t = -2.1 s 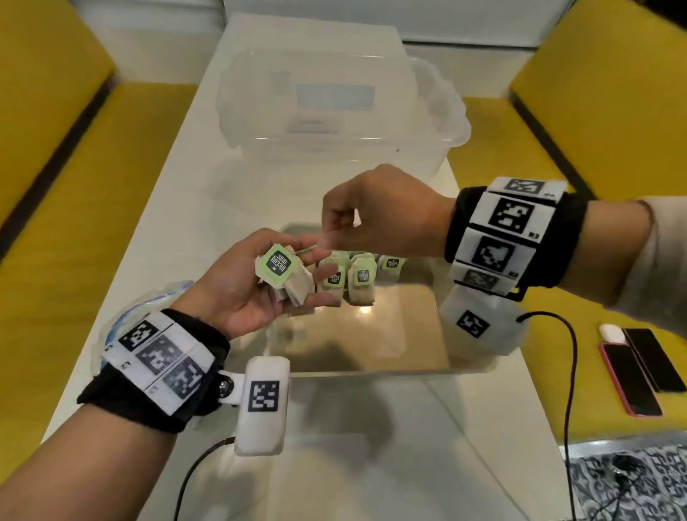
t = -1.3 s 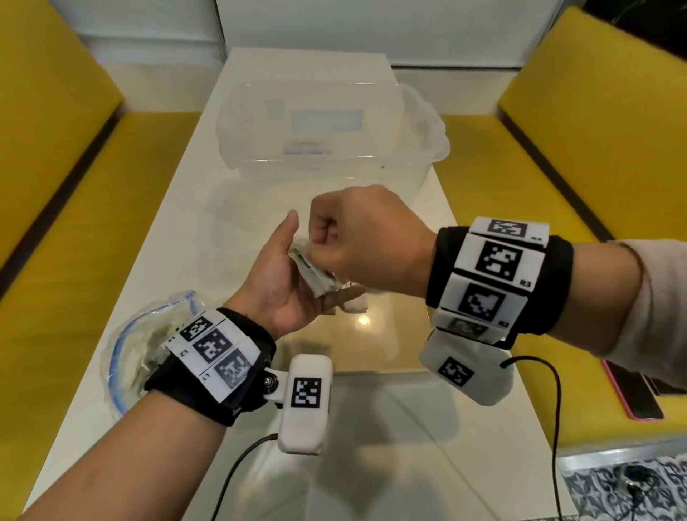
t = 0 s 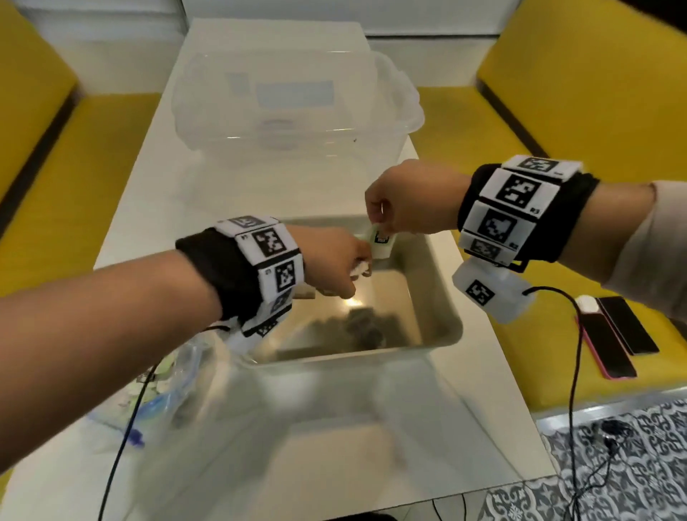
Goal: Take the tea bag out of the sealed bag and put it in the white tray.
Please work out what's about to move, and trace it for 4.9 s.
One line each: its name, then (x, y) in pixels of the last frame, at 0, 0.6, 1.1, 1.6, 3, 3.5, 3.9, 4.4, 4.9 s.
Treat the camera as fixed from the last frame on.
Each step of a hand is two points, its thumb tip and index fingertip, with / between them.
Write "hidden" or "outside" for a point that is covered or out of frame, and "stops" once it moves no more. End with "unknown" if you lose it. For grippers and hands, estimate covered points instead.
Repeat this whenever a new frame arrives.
tea bag with green tag: (381, 242) (389, 255) (363, 262) (356, 266) (361, 256) (359, 269) stops
tea bag with green tag: (368, 333) (374, 334) (294, 261) (278, 273) hidden hidden hidden (311, 208) (353, 215)
tea bag with green tag: (360, 269) (315, 253) (276, 239) (259, 254) (289, 214) (281, 213) (277, 207) (306, 235) (292, 212)
left hand: (354, 287)/(365, 270) (365, 324)/(378, 312) (286, 274)/(286, 245) (273, 288)/(273, 260) (318, 237)/(327, 217) (304, 235)/(312, 215) (294, 233)/(294, 210) (335, 223)/(342, 212) (312, 204)/(320, 207)
right hand: (379, 226)/(376, 221) (387, 246)/(386, 239) (370, 243)/(370, 244) (356, 241)/(363, 239) (359, 242)/(358, 235) (359, 256)/(358, 249) (358, 257)/(362, 243) (318, 209)/(324, 199) (365, 200)/(354, 196)

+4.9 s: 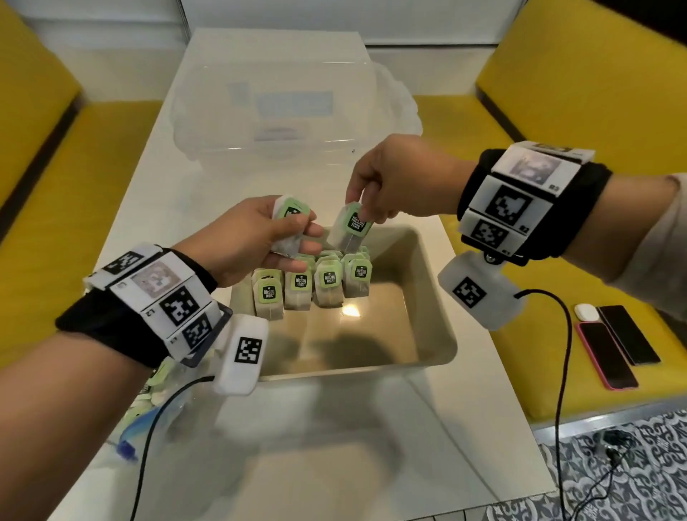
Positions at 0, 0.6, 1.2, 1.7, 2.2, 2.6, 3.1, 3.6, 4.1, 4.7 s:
tea bag with green tag: (350, 228) (357, 284) (356, 281) (356, 281) (356, 281) (356, 281) hidden hidden hidden hidden
tea bag with green tag: (289, 223) (265, 234) (269, 241) (291, 220) (311, 230) (340, 263) (363, 294) (357, 293) stops
left hand: (309, 215)/(316, 218) (285, 227)/(293, 234) (283, 240)/(295, 242) (307, 229)/(299, 226) (315, 224)/(305, 206) (312, 241)/(306, 206) (264, 282)/(270, 248) (259, 292)/(263, 263) (254, 291)/(261, 261) (233, 273)/(233, 261)
right hand: (362, 211)/(351, 208) (357, 276)/(359, 268) (344, 255)/(347, 244) (298, 217)/(302, 211) (314, 223)/(309, 207) (339, 247)/(336, 244) (362, 279)/(360, 277) (362, 281)/(360, 283) (367, 296)/(357, 305) (365, 289)/(359, 289)

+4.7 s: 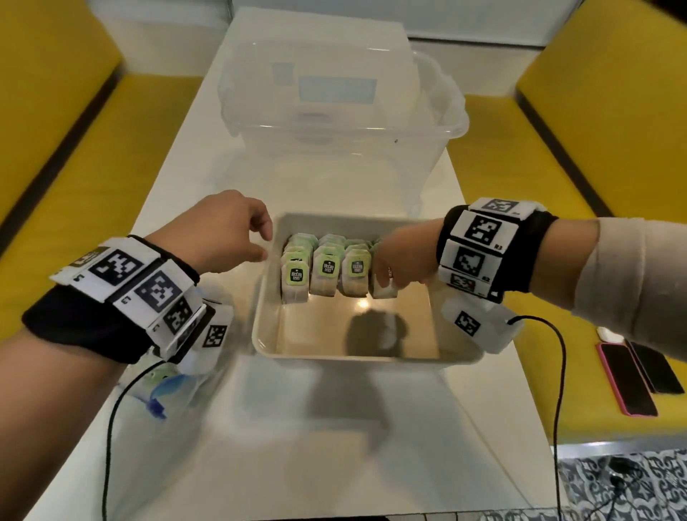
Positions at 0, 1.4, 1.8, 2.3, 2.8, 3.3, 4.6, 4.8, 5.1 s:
tea bag with green tag: hidden hidden hidden (148, 338) (129, 301) (121, 307) (419, 247) (411, 243) (414, 241)
tea bag with green tag: hidden hidden hidden hidden hidden hidden (323, 311) (331, 308) (339, 307)
left hand: (267, 251)/(269, 239) (123, 361)/(151, 323) (100, 374)/(132, 322) (119, 328)/(145, 294) (115, 277)/(123, 256) (122, 291)/(117, 277) (324, 307)/(326, 290) (335, 308)/(334, 287) (340, 309)/(332, 285)
right hand: (394, 281)/(387, 281) (143, 364)/(156, 364) (144, 353)/(158, 355) (160, 323)/(162, 336) (150, 287)/(145, 304) (159, 283)/(142, 300) (429, 229)/(414, 231) (424, 226)/(419, 229) (423, 217)/(418, 217)

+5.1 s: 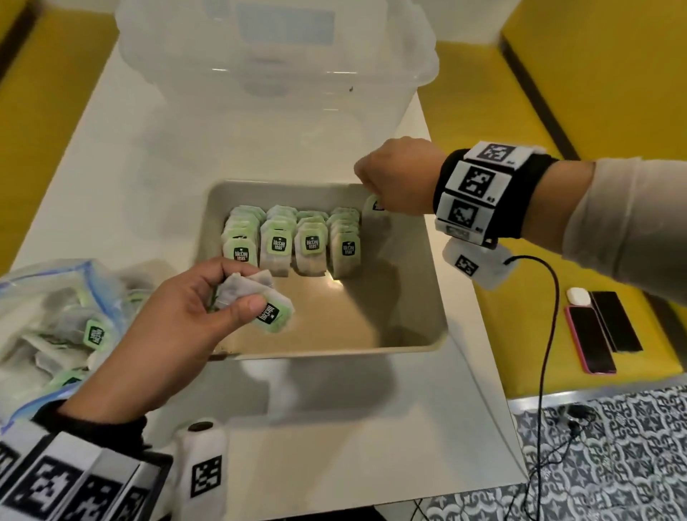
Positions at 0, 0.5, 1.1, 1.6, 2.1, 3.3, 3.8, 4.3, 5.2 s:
tea bag with green tag: (263, 307) (267, 305) (305, 200) (359, 176) (381, 232) (375, 231) (375, 231) (375, 231) hidden
tea bag with green tag: hidden hidden hidden (263, 190) (214, 216) (281, 198) (306, 185) (355, 213) (376, 239)
left hand: (269, 308)/(268, 273) (283, 303)/(272, 277) (311, 187)/(304, 175) (281, 193)/(280, 178) (228, 217)/(234, 208) (296, 210)/(282, 155) (323, 159)/(307, 151) (301, 203)/(299, 153) (243, 220)/(239, 188)
right hand: (386, 184)/(381, 184) (374, 209)/(366, 182) (346, 236)/(345, 191) (363, 173)/(369, 167) (384, 217)/(383, 212) (295, 210)/(292, 173) (299, 150)/(312, 145) (358, 185)/(354, 184) (377, 211)/(386, 213)

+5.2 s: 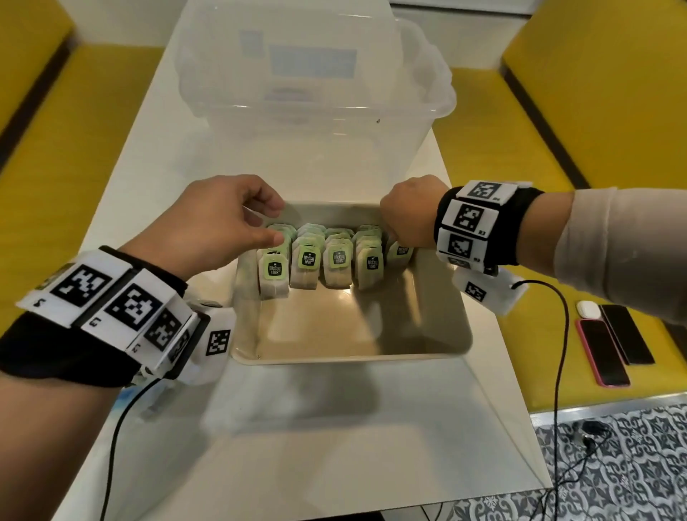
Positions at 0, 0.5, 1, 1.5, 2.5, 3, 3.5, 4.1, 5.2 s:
tea bag with green tag: hidden hidden (115, 360) (95, 341) (251, 287) (397, 259) (401, 257) (395, 257) hidden
tea bag with green tag: hidden hidden hidden hidden (87, 321) (249, 277) (264, 268) (282, 259) (400, 253)
left hand: (287, 237)/(284, 209) (171, 217)/(171, 209) (85, 314)/(88, 269) (64, 303)/(67, 283) (121, 301)/(111, 297) (265, 272)/(254, 268) (277, 266)/(267, 263) (291, 254)/(280, 256) (294, 255)/(304, 224)
right hand: (401, 228)/(410, 230) (367, 218)/(382, 214) (91, 326)/(102, 330) (104, 327)/(121, 337) (222, 276)/(251, 265) (400, 250)/(392, 237) (406, 239)/(406, 239) (401, 228)/(408, 232) (400, 232)/(397, 228)

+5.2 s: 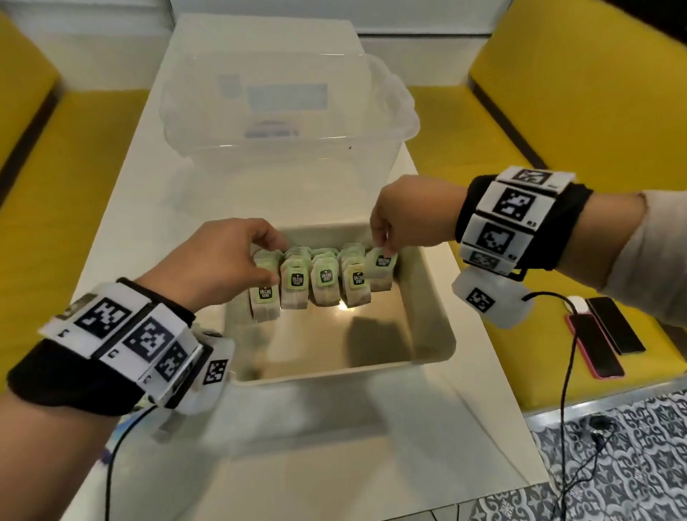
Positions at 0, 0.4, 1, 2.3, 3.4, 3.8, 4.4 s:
tea bag with green tag: (380, 267) (387, 283) (381, 278) (319, 310) (319, 310) hidden hidden
tea bag with green tag: hidden hidden hidden hidden (48, 306) (129, 251) (260, 309)
white tea bags: hidden hidden hidden hidden (1, 315) (115, 275) (133, 281)
left hand: (281, 278)/(288, 248) (239, 293)/(248, 261) (228, 277)/(232, 260) (83, 397)/(117, 317) outside/(77, 279) (119, 272)/(136, 247) (138, 277)/(144, 257)
right hand: (379, 248)/(376, 244) (391, 262)/(392, 263) (387, 262)/(392, 253) (114, 360)/(124, 337) (63, 289)/(74, 292) (139, 245)/(157, 241) (254, 294)/(254, 290)

